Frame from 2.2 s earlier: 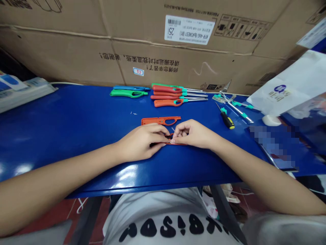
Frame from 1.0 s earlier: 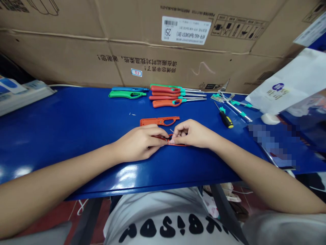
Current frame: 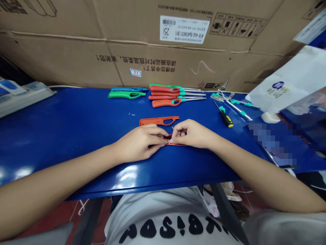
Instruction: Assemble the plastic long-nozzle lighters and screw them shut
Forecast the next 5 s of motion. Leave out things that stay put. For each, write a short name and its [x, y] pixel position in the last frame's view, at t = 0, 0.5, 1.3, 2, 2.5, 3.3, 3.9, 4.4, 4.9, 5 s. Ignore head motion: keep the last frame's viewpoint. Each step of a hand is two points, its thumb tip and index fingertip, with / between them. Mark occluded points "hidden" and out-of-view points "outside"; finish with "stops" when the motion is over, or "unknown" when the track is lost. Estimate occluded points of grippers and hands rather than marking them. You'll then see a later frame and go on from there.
open red long-nozzle lighter body: [168, 141] [168, 141] [169, 141] [169, 141] [168, 141] [167, 137] [171, 134] stops
small silvery strip: hidden hidden hidden hidden hidden hidden hidden hidden [218, 94] [208, 94]
left hand: [163, 143]/[170, 145] [163, 143]/[171, 144] [162, 144]/[169, 145] [161, 145]/[168, 147] [161, 145]/[167, 148] [160, 141]/[162, 136] [158, 138]/[166, 135] [158, 138]/[162, 138] stops
right hand: [167, 143]/[175, 143] [166, 144]/[175, 143] [175, 142]/[177, 142] [177, 143]/[177, 143] [175, 143]/[176, 144] [180, 142]/[172, 142] [220, 101]/[215, 99] [218, 102]/[219, 101] [217, 98]/[217, 100] [211, 100]/[210, 101]

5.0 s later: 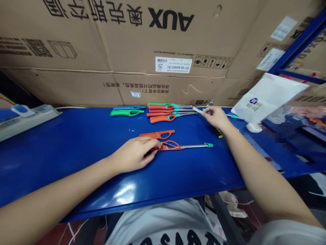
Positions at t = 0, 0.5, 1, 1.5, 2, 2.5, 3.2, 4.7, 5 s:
teal plastic trigger: hidden hidden hidden [171, 141] [166, 146] [169, 140] [168, 145] stops
small silvery strip: [198, 110] [188, 121] stops
left hand: [155, 151]/[161, 149] [157, 151]/[160, 150] [156, 152]/[161, 146] [160, 148]/[166, 138] [161, 147]/[160, 147] [161, 150]/[166, 142] [160, 151]/[162, 151] stops
right hand: [201, 114]/[201, 115] [212, 119]/[211, 116] [216, 123]/[216, 122] [174, 138]/[177, 141] [166, 152]/[167, 149] [174, 142]/[175, 144] [175, 148]/[175, 150] [173, 147]/[174, 151] [173, 148]/[173, 153]

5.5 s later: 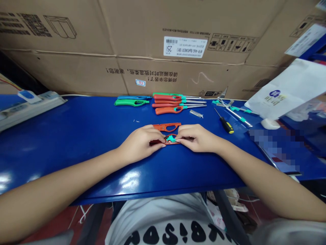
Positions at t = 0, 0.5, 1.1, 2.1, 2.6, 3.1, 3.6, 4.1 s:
left hand: [165, 145]/[166, 146] [164, 145]/[166, 143] [164, 145]/[165, 138] [163, 144]/[165, 137] [164, 144]/[165, 138] [164, 145]/[165, 137] [164, 145]/[168, 133] [163, 143]/[173, 132]

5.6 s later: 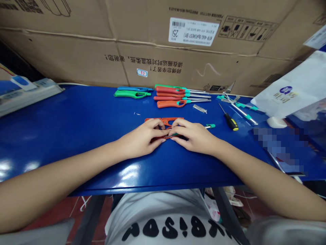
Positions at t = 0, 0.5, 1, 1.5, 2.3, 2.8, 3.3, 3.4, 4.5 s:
left hand: [165, 138]/[173, 137] [166, 139]/[174, 135] [164, 138]/[172, 127] [164, 138]/[174, 129] [165, 139]/[171, 132] [165, 139]/[168, 136] [164, 139]/[166, 135] [164, 139]/[166, 135] [169, 131]/[171, 128]
right hand: [173, 139]/[170, 137] [178, 134]/[176, 130] [180, 136]/[178, 139] [182, 137]/[182, 137] [177, 135]/[181, 132] [180, 134]/[182, 133] [176, 132]/[179, 133] [176, 132]/[179, 132] [176, 135]/[174, 132]

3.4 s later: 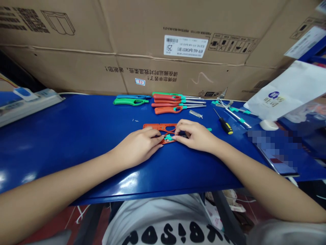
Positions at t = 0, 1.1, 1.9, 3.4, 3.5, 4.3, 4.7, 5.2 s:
small metal piezo igniter: hidden [168, 138] [164, 132] [163, 137] stops
left hand: [162, 145]/[164, 141] [166, 137]/[168, 133] [165, 136]/[165, 128] [164, 142]/[165, 135] [164, 142]/[165, 135] [165, 143]/[166, 137] stops

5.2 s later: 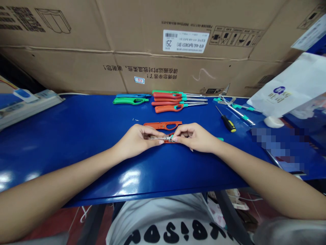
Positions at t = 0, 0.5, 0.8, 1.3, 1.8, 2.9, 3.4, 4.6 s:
right hand: [171, 140]/[174, 142] [171, 140]/[174, 142] [171, 140]/[174, 143] [171, 140]/[174, 143] [171, 138]/[173, 140] [171, 138]/[173, 139] [176, 139]/[168, 135] [176, 148]/[166, 141]

